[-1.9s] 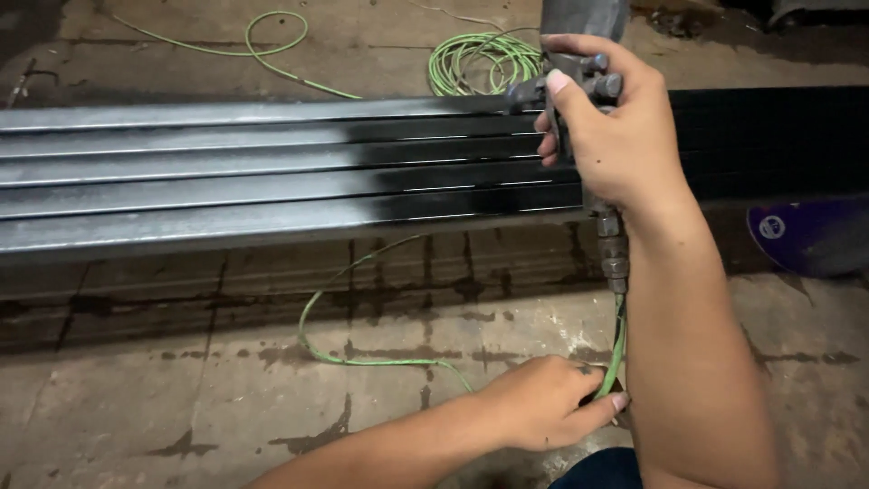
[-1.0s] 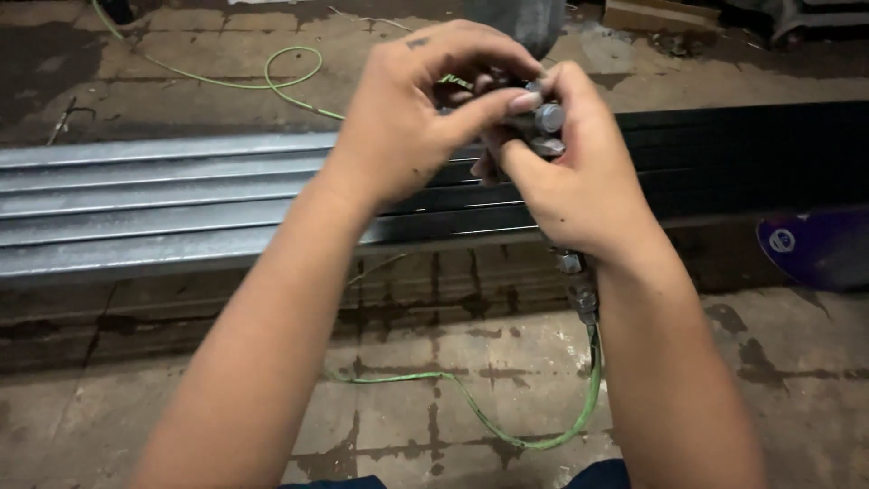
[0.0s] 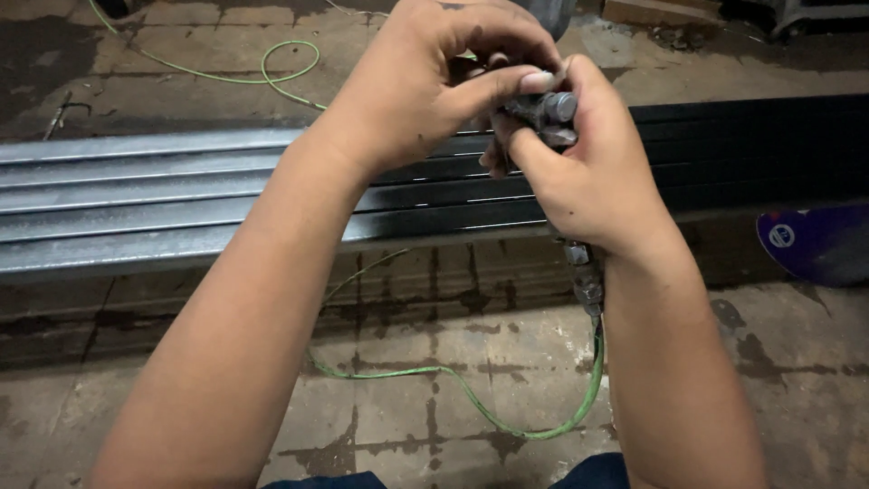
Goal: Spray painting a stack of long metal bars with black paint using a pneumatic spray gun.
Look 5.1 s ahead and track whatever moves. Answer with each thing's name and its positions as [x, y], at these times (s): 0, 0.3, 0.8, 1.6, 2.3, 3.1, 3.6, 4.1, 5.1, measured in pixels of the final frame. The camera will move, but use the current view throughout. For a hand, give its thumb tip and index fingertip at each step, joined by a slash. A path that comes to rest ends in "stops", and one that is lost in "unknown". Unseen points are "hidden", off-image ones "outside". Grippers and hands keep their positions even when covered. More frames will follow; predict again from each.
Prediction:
grey spray gun with paint cup: [540, 107] [543, 106] [542, 82] [488, 103] [453, 105] [532, 98] [532, 89] [532, 97] [394, 110]
green air hose: [543, 435] [543, 435] [543, 435] [541, 384] [525, 383] [537, 430] [537, 430] [537, 430] [452, 391]
left hand: [546, 79]/[555, 69] [553, 79]/[562, 63] [511, 84]/[512, 16] [570, 390]/[527, 398] [552, 391]/[502, 398] [574, 121]/[571, 80] [569, 117]/[573, 94] [570, 117]/[563, 24] [513, 380]/[496, 385]
right hand: [509, 123]/[524, 100] [511, 117]/[522, 94] [515, 97]/[540, 91] [470, 106]/[468, 81] [432, 108]/[433, 87] [518, 142]/[501, 68] [504, 140]/[498, 73] [489, 110]/[503, 76] [376, 117]/[381, 98]

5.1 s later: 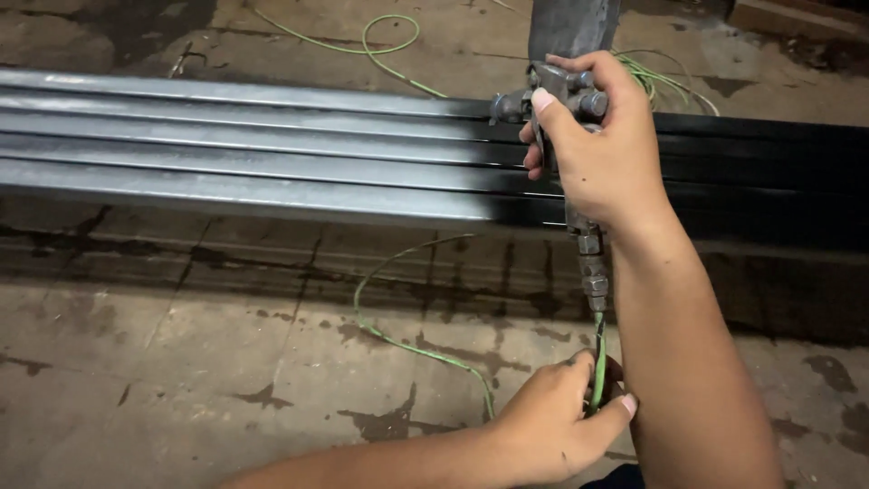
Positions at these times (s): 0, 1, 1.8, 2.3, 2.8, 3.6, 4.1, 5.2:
grey spray gun with paint cup: [562, 90] [628, 84] [590, 79] [486, 48] [479, 58] [658, 101] [616, 102] [442, 48]
green air hose: [596, 397] [626, 404] [608, 382] [551, 334] [559, 328] [680, 384] [665, 381] [521, 334]
left hand: [630, 396]/[599, 397] [666, 410]/[622, 407] [642, 391]/[605, 397] [586, 358]/[579, 351] [603, 356]/[583, 361] [718, 422]/[670, 423] [719, 428]/[658, 399] [621, 363]/[543, 331]
right hand: [541, 94]/[550, 75] [604, 88]/[615, 64] [567, 89]/[578, 63] [467, 57]/[468, 29] [459, 69]/[459, 43] [632, 109]/[639, 78] [595, 110]/[602, 83] [419, 62]/[421, 33]

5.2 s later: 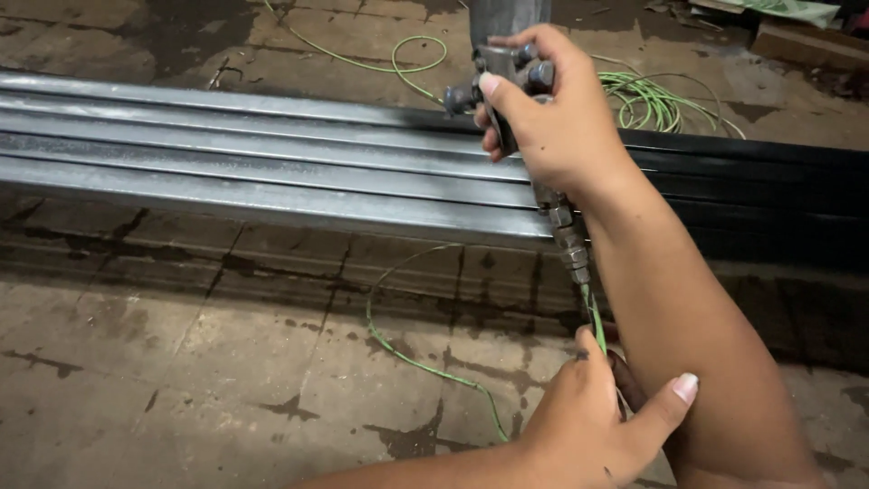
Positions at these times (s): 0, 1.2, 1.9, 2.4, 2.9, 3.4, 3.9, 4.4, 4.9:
grey spray gun with paint cup: [511, 68] outside outside [841, 146] [795, 143] outside outside outside outside
green air hose: [603, 350] [765, 477] outside outside outside outside outside [602, 421] [650, 466]
left hand: [692, 384]/[593, 349] outside/[785, 471] outside outside outside outside outside/[730, 487] [830, 397]/[774, 312] [801, 449]/[749, 432]
right hand: [487, 81]/[490, 54] [858, 138]/outside outside [808, 149]/[811, 127] [765, 151]/[763, 123] outside outside outside [862, 302]/outside

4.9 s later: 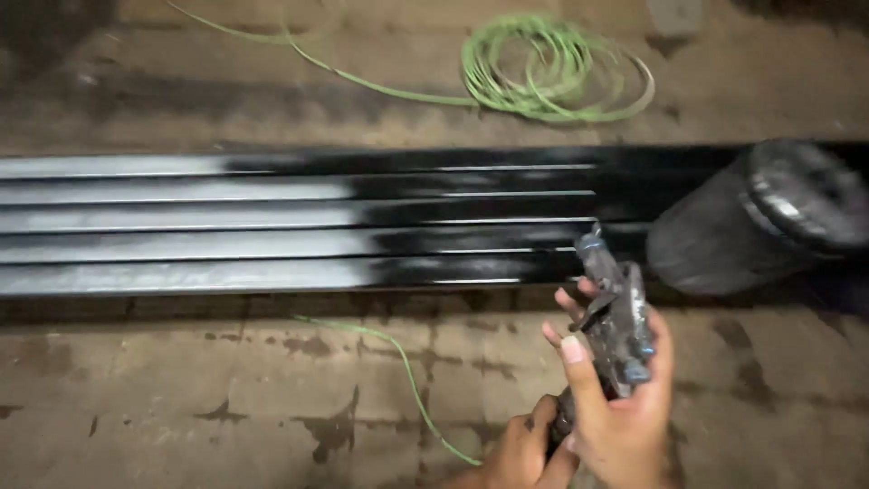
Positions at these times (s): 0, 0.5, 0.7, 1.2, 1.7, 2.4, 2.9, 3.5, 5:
grey spray gun with paint cup: [625, 306] [662, 388] [767, 341] [666, 264] [526, 228] [702, 197] [620, 198] [362, 202] [426, 218]
green air hose: [468, 459] outside outside outside outside outside outside outside outside
left hand: [579, 439]/[558, 420] outside outside outside outside outside outside outside outside
right hand: [575, 346]/[624, 299] [627, 418]/[620, 407] [732, 356]/[711, 397] [639, 280]/[628, 323] [499, 251]/[487, 300] [679, 207]/[669, 256] [597, 221]/[596, 258] [343, 226]/[355, 266] [405, 238]/[405, 282]

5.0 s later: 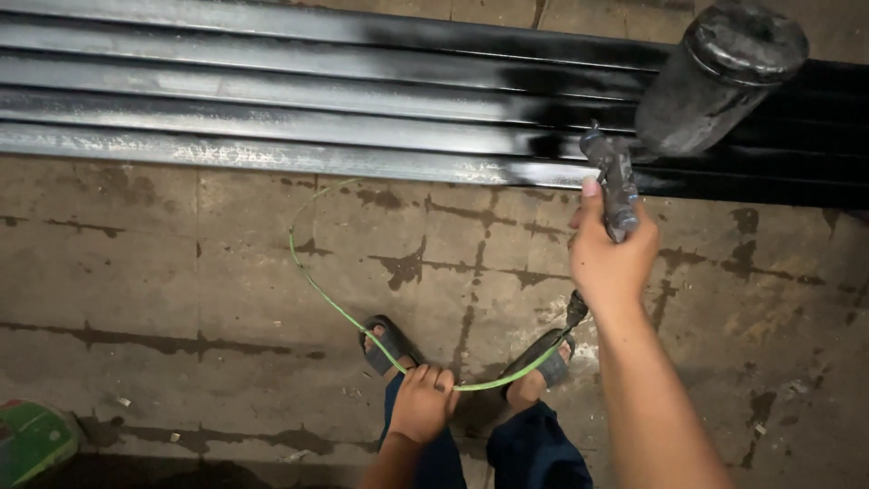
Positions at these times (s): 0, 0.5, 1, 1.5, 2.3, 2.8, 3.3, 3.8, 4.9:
grey spray gun with paint cup: [615, 163] [493, 153] [377, 148] [397, 164] [626, 183] [590, 193] [482, 178] [389, 163] [607, 162]
green air hose: [459, 388] [421, 390] [381, 390] [401, 398] [456, 399] [443, 408] [384, 408] [373, 407] [423, 390]
left hand: [455, 391]/[447, 384] [417, 393]/[405, 388] [376, 391]/[366, 394] [394, 402]/[383, 401] [452, 401]/[443, 396] [438, 413]/[430, 404] [379, 411]/[370, 402] [370, 409]/[360, 405] [420, 395]/[410, 386]
right hand: [592, 180]/[581, 215] [473, 177]/[477, 216] [360, 182]/[361, 216] [381, 189]/[388, 220] [601, 198]/[585, 237] [571, 209]/[562, 241] [463, 199]/[457, 225] [368, 194]/[365, 209] [585, 171]/[565, 198]

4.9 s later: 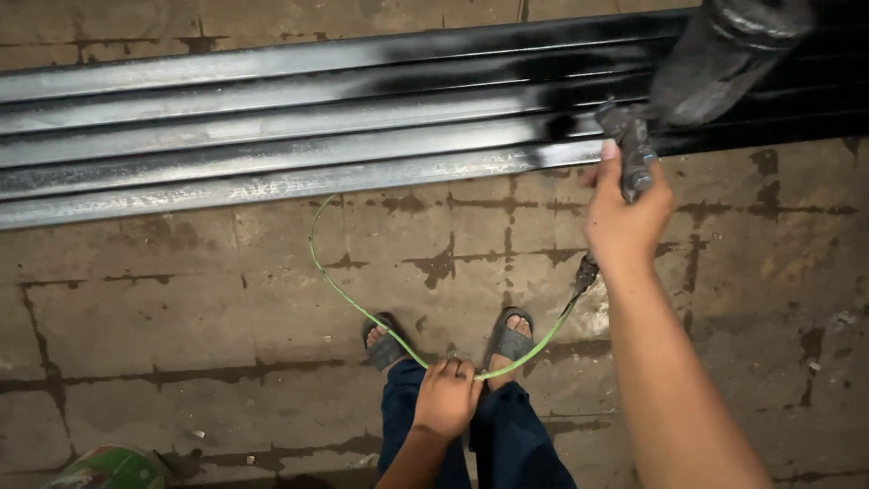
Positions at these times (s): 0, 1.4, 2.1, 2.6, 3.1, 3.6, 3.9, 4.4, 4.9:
grey spray gun with paint cup: [634, 133] [442, 128] [536, 117] [675, 113] [564, 115] [456, 124] [445, 112] [533, 99] [665, 86]
green air hose: [482, 376] [443, 381] [464, 376] [494, 363] [487, 364] [462, 367] [451, 364] [465, 356] [501, 345]
left hand: [481, 381]/[468, 374] [443, 385]/[432, 385] [461, 380]/[451, 367] [493, 369]/[485, 359] [482, 368]/[477, 360] [455, 368]/[452, 363] [444, 369]/[440, 351] [459, 357]/[454, 355] [497, 350]/[488, 340]
right hand: [614, 145]/[598, 173] [425, 151]/[433, 167] [521, 133]/[517, 165] [657, 122]/[650, 131] [548, 132]/[543, 155] [441, 145]/[444, 177] [427, 129]/[433, 163] [514, 108]/[508, 141] [643, 95]/[626, 128]

